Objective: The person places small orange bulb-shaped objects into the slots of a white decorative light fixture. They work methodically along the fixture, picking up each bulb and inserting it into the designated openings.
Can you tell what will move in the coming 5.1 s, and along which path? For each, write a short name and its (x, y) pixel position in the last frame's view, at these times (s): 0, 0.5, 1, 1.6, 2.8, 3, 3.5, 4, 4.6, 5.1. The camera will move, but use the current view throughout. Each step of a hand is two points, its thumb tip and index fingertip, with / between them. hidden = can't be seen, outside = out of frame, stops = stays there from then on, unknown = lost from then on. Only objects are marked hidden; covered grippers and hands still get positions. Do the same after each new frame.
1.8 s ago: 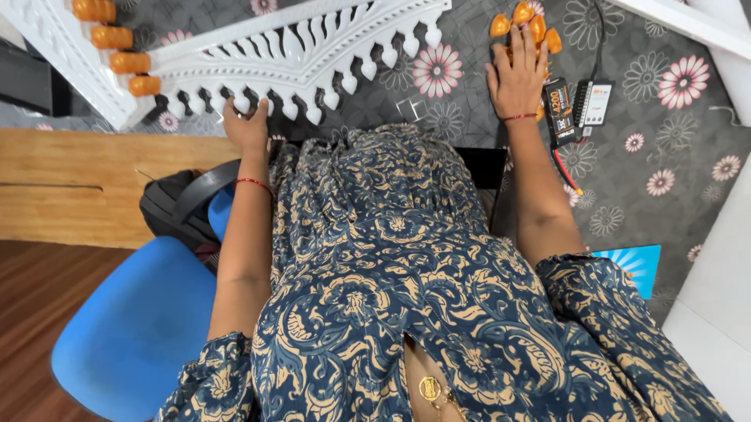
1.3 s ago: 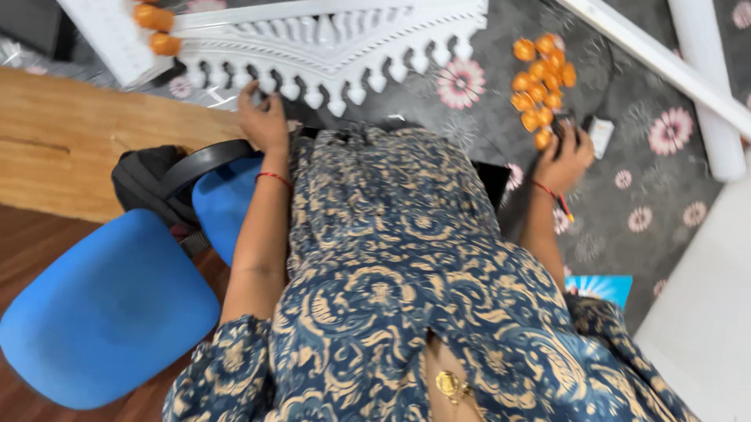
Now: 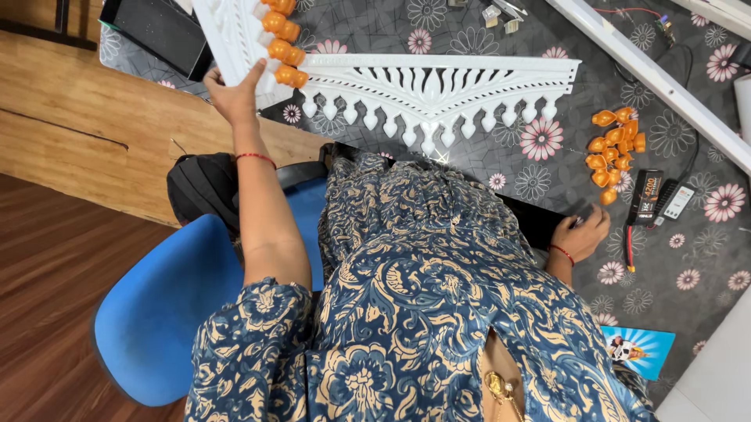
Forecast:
white decorative panel with orange bulbs: (235, 23) (190, 31) (345, 97) (425, 89) (447, 102) (456, 102) (454, 100) (454, 99) (454, 101) (469, 98)
orange bulb: hidden hidden (379, 152) (420, 145) (445, 158) (454, 156) (449, 153) (450, 153) hidden hidden
orange bulb: hidden hidden (393, 127) (438, 135) (460, 147) (471, 144) (470, 141) (470, 138) hidden hidden
orange bulb: hidden hidden (413, 105) (466, 129) (489, 137) (502, 138) (499, 146) stops
orange bulb: hidden hidden (432, 78) (488, 122) (508, 128) (519, 129) (517, 136) stops
orange bulb: hidden hidden (455, 57) (511, 118) (531, 121) (534, 124) (543, 132) stops
orange bulb: hidden hidden hidden (533, 114) (549, 115) (553, 118) (565, 125) stops
orange bulb: hidden hidden hidden (556, 109) (577, 111) (581, 112) (584, 120) stops
left hand: (259, 54)/(224, 61) (184, 103)/(173, 91) (207, 194)/(188, 174) (302, 69)/(273, 42) (331, 115)/(308, 115) (340, 120)/(318, 120) (376, 131)/(384, 90) (380, 132)/(389, 93) (425, 145)/(446, 114) (435, 137)/(453, 113)
right hand: (575, 216)/(595, 203) (565, 185)/(585, 170) (554, 98)/(542, 71) (541, 90)/(547, 87) (550, 105)/(573, 94) (521, 114)/(535, 98) (442, 160)/(444, 144) (440, 160)/(459, 143) (457, 144)/(463, 146) (457, 147)/(477, 139)

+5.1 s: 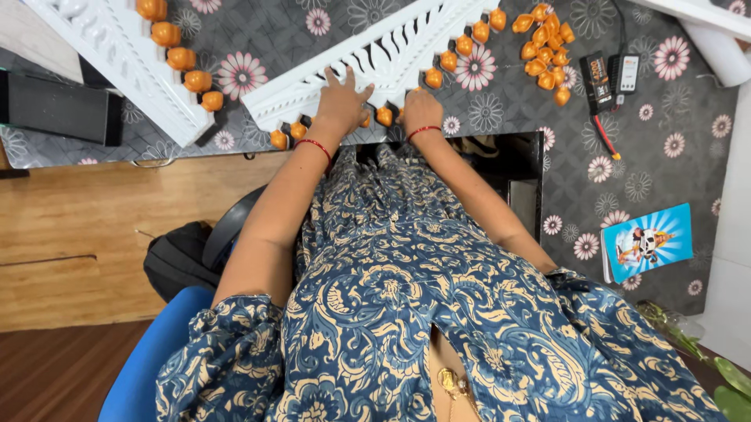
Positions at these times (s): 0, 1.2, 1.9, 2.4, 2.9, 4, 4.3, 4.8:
orange bulb: hidden (494, 84) (512, 53) stops
orange bulb: hidden hidden (432, 72) (412, 90) (411, 95) (524, 88) stops
orange bulb: (433, 77) (433, 77) (433, 77) (433, 77) (433, 77) (451, 56) (445, 68) (434, 88)
left hand: (367, 115)/(374, 83) (366, 114)/(376, 81) (360, 110)/(372, 83) (346, 105)/(371, 81) (346, 104)/(371, 80) (353, 107)/(373, 84) (343, 108)/(371, 84) (347, 111)/(372, 83)
right hand: (396, 116)/(411, 100) (485, 86)/(496, 78) (404, 97)/(421, 88) (404, 96)/(422, 84) (411, 96)/(419, 85) (424, 70)/(432, 68) (432, 67)/(434, 66) (432, 90)/(435, 78)

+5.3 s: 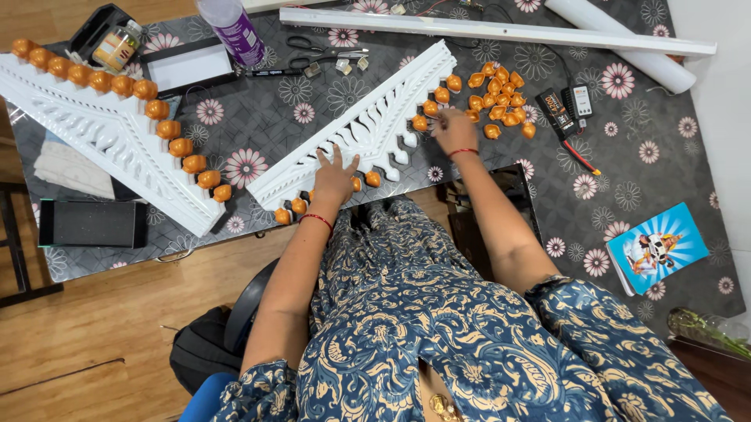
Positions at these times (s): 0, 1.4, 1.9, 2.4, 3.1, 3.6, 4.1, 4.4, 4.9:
orange bulb: (419, 123) hidden (415, 125) (436, 127) (454, 109) (454, 109) (454, 109) (454, 109) hidden
orange bulb: (429, 108) (429, 108) (429, 108) (429, 108) hidden hidden hidden (414, 114) (456, 112)
left hand: (340, 184)/(358, 155) (339, 193)/(348, 169) (343, 195)/(345, 171) (338, 192)/(343, 167) (348, 192)/(338, 172) stops
right hand: (435, 122)/(439, 110) (405, 125)/(406, 125) (407, 145)/(410, 125) (430, 134)/(432, 122) (409, 116)/(415, 114) (414, 114)/(414, 107) (412, 98)/(414, 83) (412, 111)/(410, 98) (446, 113)/(448, 110)

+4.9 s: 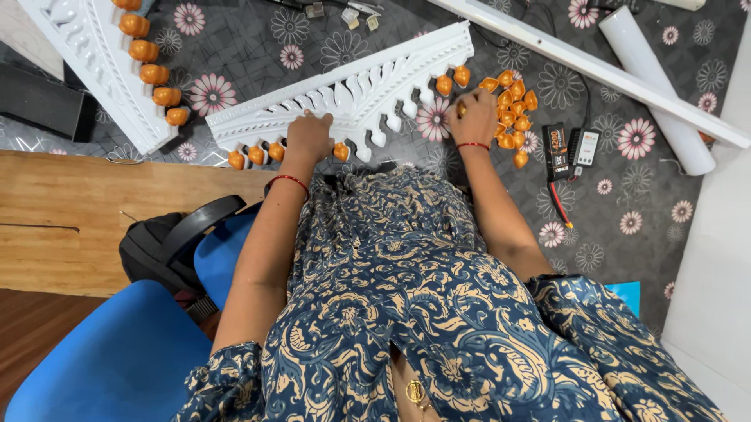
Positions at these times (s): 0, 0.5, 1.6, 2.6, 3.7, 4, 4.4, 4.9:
orange bulb: (444, 84) (441, 78) (438, 92) (429, 114) stops
orange bulb: (461, 76) (461, 76) (461, 76) (461, 76) (458, 75) (458, 75) (487, 102) hidden
left hand: (329, 141)/(324, 121) (333, 136)/(326, 118) (333, 136)/(326, 118) (332, 137)/(326, 119) (330, 136)/(325, 123) (323, 135)/(326, 120) (338, 150)/(329, 147) (350, 149)/(338, 148)
right hand: (454, 104)/(457, 101) (432, 86)/(451, 75) (437, 102)/(448, 85) (474, 93)/(487, 79) (455, 80)/(473, 70) (458, 77)/(466, 68) (484, 104)/(496, 96) (387, 119)/(375, 94)

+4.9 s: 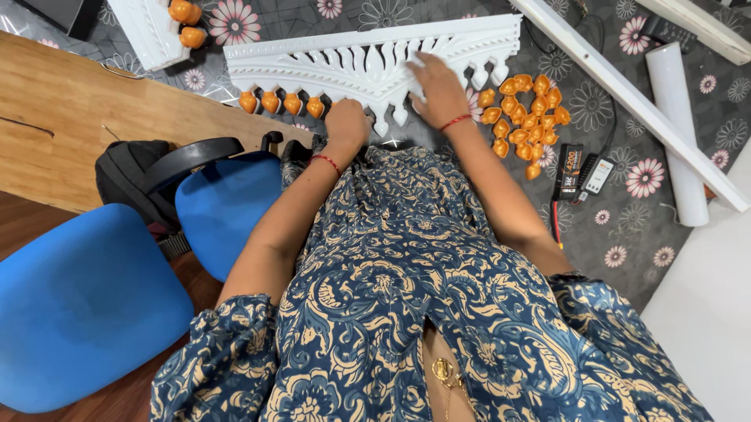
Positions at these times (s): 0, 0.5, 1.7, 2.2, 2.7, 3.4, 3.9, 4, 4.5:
white decorative panel with orange bulbs: (375, 68) (368, 83) (363, 71) stops
left hand: (370, 118)/(357, 114) (365, 134)/(347, 127) (349, 123)/(330, 118) (350, 129)/(333, 130) (341, 130)/(337, 124) (345, 135)/(341, 125) (348, 131)/(343, 118) (349, 127)/(350, 117) (362, 127)/(342, 105)
right hand: (416, 96)/(412, 66) (403, 105)/(384, 80) (390, 99)/(369, 69) (391, 97)/(371, 69) (389, 100)/(370, 72) (390, 98)/(374, 66) (392, 102)/(376, 67) (391, 103)/(377, 67) (396, 109)/(382, 72)

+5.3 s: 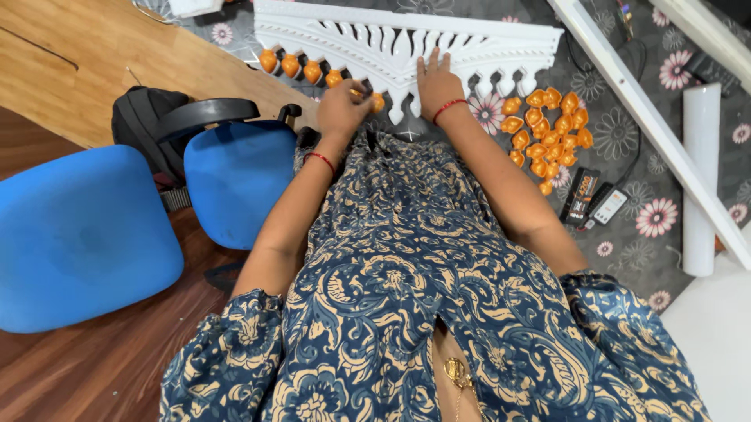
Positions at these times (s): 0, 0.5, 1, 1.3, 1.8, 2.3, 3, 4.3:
white decorative panel with orange bulbs: (402, 53) (402, 53) (402, 53) (402, 53) (402, 53) (402, 53) (438, 67) (452, 65)
left hand: (373, 96)/(358, 87) (285, 44)/(271, 39) (285, 50)/(257, 40) (262, 45)/(253, 41) (278, 49)/(271, 53) (288, 58)/(269, 49) (327, 78)/(309, 80) (342, 69)/(321, 68)
right hand: (429, 98)/(422, 54) (437, 91)/(430, 48) (436, 94)/(431, 52) (430, 94)/(429, 53) (428, 94)/(426, 54) (433, 91)/(430, 50) (347, 80)/(317, 55) (352, 68)/(327, 43)

